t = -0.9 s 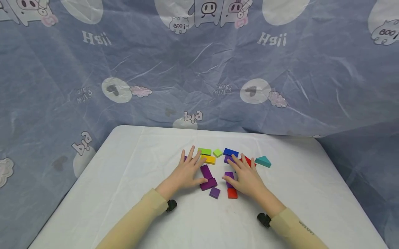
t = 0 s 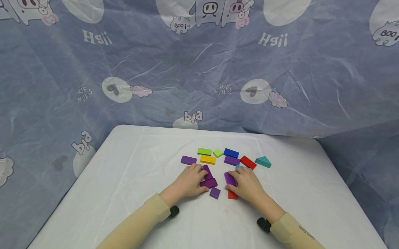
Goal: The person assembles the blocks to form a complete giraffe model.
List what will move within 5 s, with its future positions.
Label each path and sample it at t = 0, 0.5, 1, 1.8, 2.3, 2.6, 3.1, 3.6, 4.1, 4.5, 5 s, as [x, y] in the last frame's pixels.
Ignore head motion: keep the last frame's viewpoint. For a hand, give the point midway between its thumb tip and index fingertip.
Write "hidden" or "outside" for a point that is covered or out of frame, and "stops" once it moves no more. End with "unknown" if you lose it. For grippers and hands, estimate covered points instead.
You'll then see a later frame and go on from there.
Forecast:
bright violet rectangular block: [230, 180] [229, 181] [228, 188] stops
dark purple rectangular block: [208, 172] [208, 172] [208, 172] [208, 172] [208, 172] [208, 172] [208, 172] [207, 174] [210, 176] [212, 178] [213, 181]
left hand: [212, 182] [210, 187] [212, 191] [212, 191] [213, 191] [213, 191] [213, 192] [209, 171] [212, 175] [213, 179] [214, 182]
right hand: [232, 180] [235, 183] [233, 189] stops

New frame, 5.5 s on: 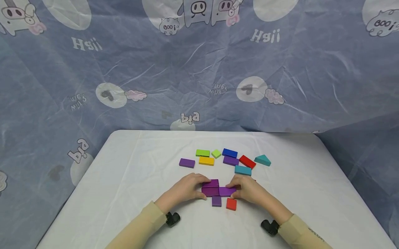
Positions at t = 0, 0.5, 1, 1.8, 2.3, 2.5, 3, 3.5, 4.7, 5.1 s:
red rectangular block: [250, 180] [250, 180] [250, 180] [245, 181] [240, 181] [232, 181] [227, 185] [228, 186] [229, 187] [229, 189]
right hand: [232, 192] [233, 195] [234, 197] [251, 181] [246, 182] [239, 182] [234, 184] [234, 190] [234, 194] [234, 194]

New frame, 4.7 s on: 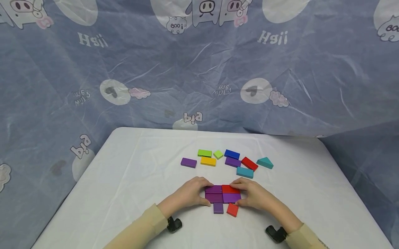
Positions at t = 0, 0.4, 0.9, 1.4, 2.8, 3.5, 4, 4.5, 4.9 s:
yellow rectangular block: [209, 162] [209, 162] [209, 162] [210, 162] [193, 187] [192, 211] [195, 219] [206, 227] [209, 222]
left hand: [217, 195] [217, 196] [217, 186] [213, 162] [199, 187] [197, 212] [200, 221] [209, 229] [214, 224]

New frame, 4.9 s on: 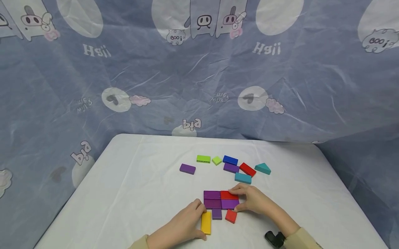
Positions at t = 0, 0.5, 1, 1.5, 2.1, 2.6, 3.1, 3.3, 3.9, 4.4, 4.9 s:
small purple square block: [217, 214] [217, 214] [217, 214] [217, 214] [217, 214] [219, 215] [208, 219] [204, 232] [203, 236] [206, 235] [206, 235]
left hand: [212, 228] [212, 225] [212, 223] [220, 214] [225, 217] [225, 217] [215, 221] [212, 235] [211, 240] [213, 238] [207, 218]

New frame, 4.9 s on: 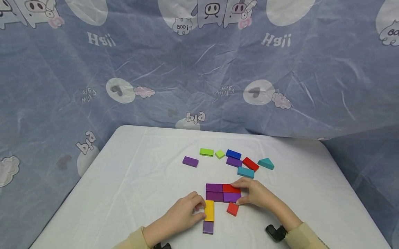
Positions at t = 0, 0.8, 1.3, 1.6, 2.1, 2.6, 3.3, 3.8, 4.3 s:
teal rectangular block: [246, 172] [246, 172] [246, 172] [243, 172] [245, 173] [249, 182] [251, 211] [246, 215] [241, 214]
left hand: [210, 212] [216, 195] unknown
right hand: [237, 195] [237, 195] [238, 191] [247, 175] [249, 173] [251, 182] [251, 213] [249, 218] [245, 215]

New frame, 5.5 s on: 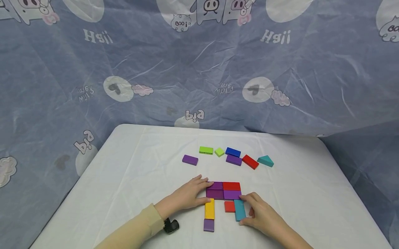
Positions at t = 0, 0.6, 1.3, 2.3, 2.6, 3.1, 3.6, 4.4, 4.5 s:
small red square block: [229, 207] [229, 207] [232, 213] [242, 228] stops
right hand: [243, 210] [233, 212] [234, 216] [245, 233] [246, 230] [246, 200] [241, 191] stops

